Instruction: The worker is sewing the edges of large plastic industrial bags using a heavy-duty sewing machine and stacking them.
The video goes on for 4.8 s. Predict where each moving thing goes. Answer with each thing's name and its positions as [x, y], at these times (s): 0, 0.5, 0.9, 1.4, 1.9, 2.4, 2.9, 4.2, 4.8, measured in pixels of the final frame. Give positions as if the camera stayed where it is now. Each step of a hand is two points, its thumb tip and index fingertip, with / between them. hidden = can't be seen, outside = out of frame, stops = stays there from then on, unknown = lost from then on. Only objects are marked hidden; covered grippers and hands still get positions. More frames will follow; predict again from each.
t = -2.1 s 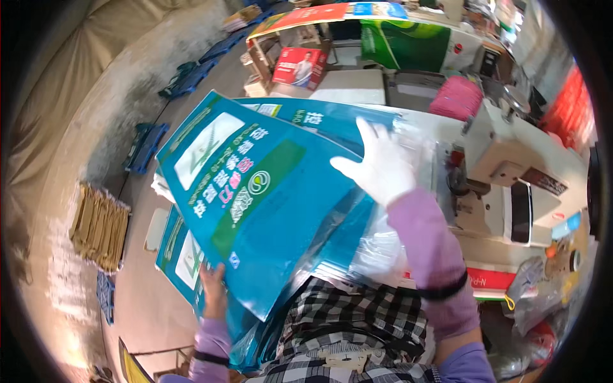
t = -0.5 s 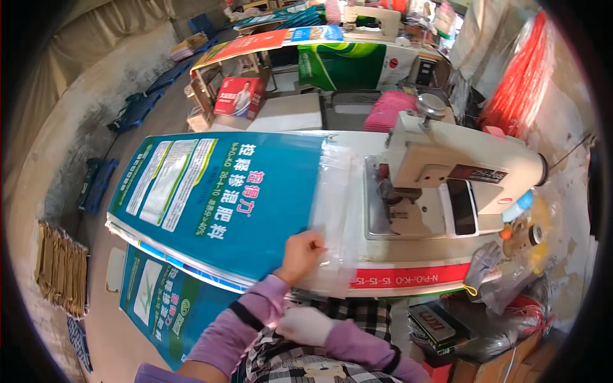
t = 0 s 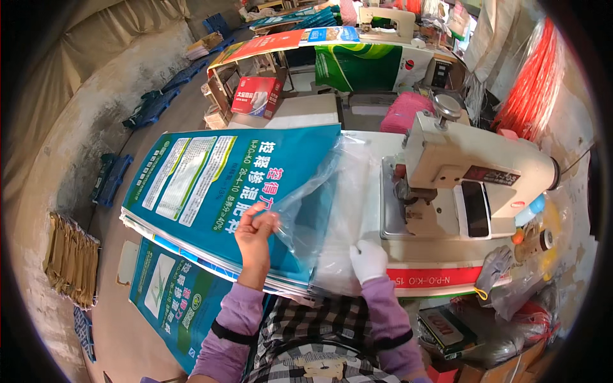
teal printed plastic fertilizer bag: [235, 187] [201, 193] [210, 197] [234, 198] [221, 219] [222, 221] [277, 213] [332, 229] [337, 227]
left hand: [271, 219]/[267, 207] [315, 259]/[314, 235] [298, 250]/[293, 248] [262, 274]/[253, 275] [208, 326]/[202, 327] [188, 323]/[190, 318] [305, 150]/[317, 150] [365, 192]/[376, 198] [363, 198]/[372, 201]
right hand: [343, 238]/[350, 235] [306, 259]/[312, 257] [297, 261]/[299, 259] [277, 280]/[274, 274] [339, 217]/[350, 207] [308, 220]/[298, 207] [370, 284]/[370, 275] [381, 327]/[387, 318] [384, 333]/[388, 323]

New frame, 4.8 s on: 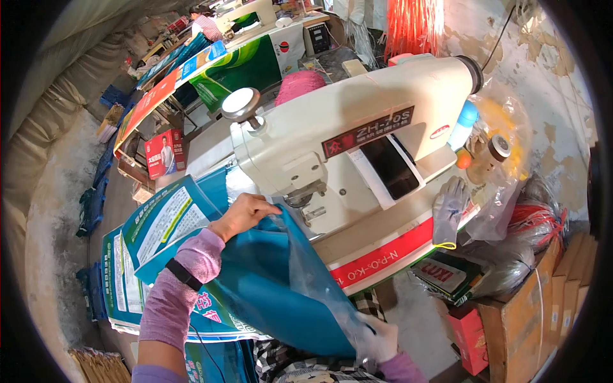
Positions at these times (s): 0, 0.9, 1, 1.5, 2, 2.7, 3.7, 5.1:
teal printed plastic fertilizer bag: [244, 263] [220, 237] [217, 240] [218, 253] [227, 261] [228, 252] [205, 248] [189, 212]
left hand: [270, 214]/[279, 212] [251, 307]/[258, 290] [275, 329]/[273, 305] [299, 317]/[301, 310] [297, 354]/[301, 348] [319, 370]/[326, 363] [301, 348]/[291, 340] [68, 255]/[78, 257]
right hand: [362, 328]/[361, 317] [297, 263]/[294, 252] [286, 278]/[281, 270] [295, 295]/[298, 268] [312, 315]/[305, 302] [303, 234]/[304, 208] [310, 326]/[304, 311] [263, 270]/[271, 226]

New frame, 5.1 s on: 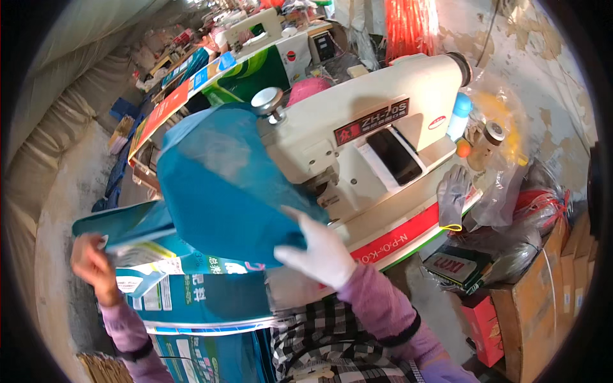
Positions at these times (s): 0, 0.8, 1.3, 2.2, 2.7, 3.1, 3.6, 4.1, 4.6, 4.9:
teal printed plastic fertilizer bag: [216, 196] [213, 261] [217, 267] [203, 222] [203, 287] [148, 324] outside [183, 369] stops
teal printed plastic fertilizer bag: [201, 292] [201, 292] [201, 292] [201, 292] [201, 292] [201, 292] [201, 292] [201, 292] [172, 267] [162, 269]
left hand: [92, 240]/[101, 244] [276, 223]/[277, 213] [317, 231]/[302, 216] [156, 293]/[161, 300] [184, 351]/[175, 353] [246, 371]/[251, 369] outside outside/[229, 379] [268, 264]/[264, 256] [225, 265]/[214, 257]
right hand: [282, 247]/[289, 209] [322, 319]/[337, 324] [324, 323]/[342, 328] [284, 279]/[299, 278] [233, 255]/[234, 245] [265, 250]/[255, 245] [258, 334]/[249, 334] [274, 344]/[268, 343] [284, 259]/[291, 255] [297, 264]/[303, 263]

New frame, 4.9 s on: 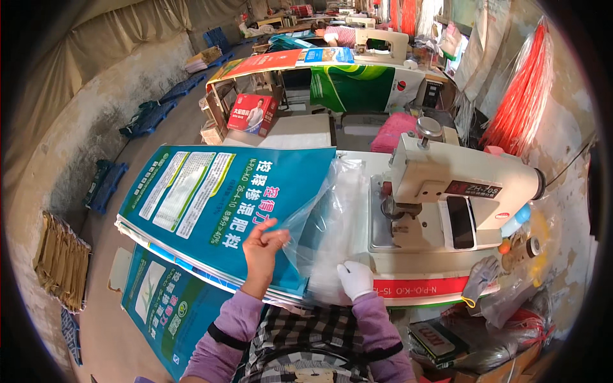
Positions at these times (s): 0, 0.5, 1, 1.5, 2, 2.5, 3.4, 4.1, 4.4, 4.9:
teal printed plastic fertilizer bag: [235, 203] [230, 208] [229, 209] [228, 229] [226, 238] [247, 232] [306, 242] [294, 215] [300, 216] [310, 204]
left hand: [281, 233]/[274, 220] [290, 268]/[290, 253] [277, 274]/[276, 269] [232, 331]/[228, 324] [232, 343]/[232, 333] [264, 144]/[275, 137] [356, 196]/[365, 199] [321, 309]/[332, 289] [338, 312]/[347, 294] [359, 314]/[362, 310]
right hand: [336, 266]/[340, 269] [286, 271]/[290, 270] [282, 290]/[273, 285] [338, 220]/[354, 213] [332, 223]/[335, 213] [330, 291]/[328, 280] [373, 323]/[370, 322] [348, 270]/[346, 260] [351, 291]/[348, 276] [332, 315]/[340, 298]

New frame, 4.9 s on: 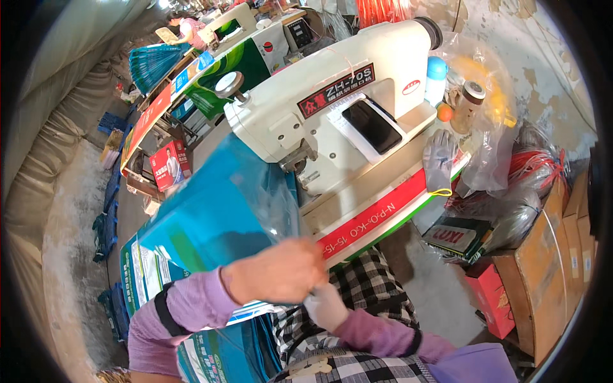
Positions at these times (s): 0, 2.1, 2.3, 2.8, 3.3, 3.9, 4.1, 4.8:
teal printed plastic fertilizer bag: [222, 213] [202, 217] [207, 191] [182, 201] [178, 237] [191, 240] [187, 244] [196, 238]
left hand: [309, 286]/[308, 281] [302, 313]/[317, 294] [280, 259]/[302, 227] [73, 243]/[66, 227] [312, 213]/[310, 190] [296, 204]/[285, 174] [296, 193]/[283, 176] [286, 308]/[276, 282]
right hand: [304, 294]/[300, 274] [300, 204]/[296, 180] [312, 207]/[310, 181] [279, 270]/[272, 254] [307, 300]/[312, 296] [307, 307]/[331, 310] [308, 308]/[330, 310] [334, 291]/[344, 292]

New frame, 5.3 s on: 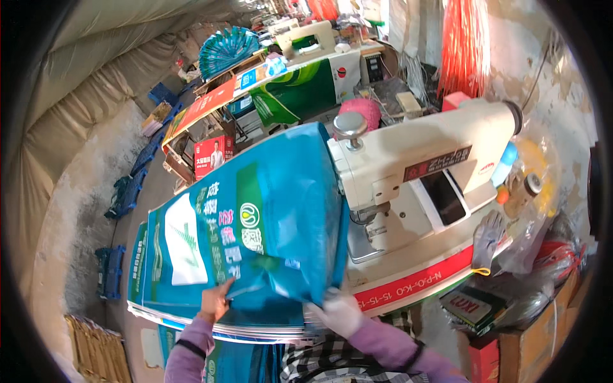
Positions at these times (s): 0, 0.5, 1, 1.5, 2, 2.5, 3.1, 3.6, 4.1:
teal printed plastic fertilizer bag: [247, 228] [195, 284] [155, 358] [200, 364] [186, 368] stops
teal printed plastic fertilizer bag: [177, 308] [177, 308] [177, 308] [177, 308] [218, 261] [213, 257] [211, 255] [204, 277] [210, 288]
left hand: [223, 299]/[230, 278] [218, 348]/[203, 348] outside outside [315, 279]/[309, 270] [256, 273]/[248, 265] [274, 288]/[273, 283] [254, 358]/[251, 345] [231, 372]/[228, 367]
right hand: [310, 306]/[323, 302] [265, 239]/[271, 214] [231, 325]/[224, 324] [284, 338]/[282, 332] [315, 341]/[311, 334] [321, 271]/[331, 262] [287, 302]/[281, 295] [270, 319]/[272, 315] [308, 254]/[311, 239]

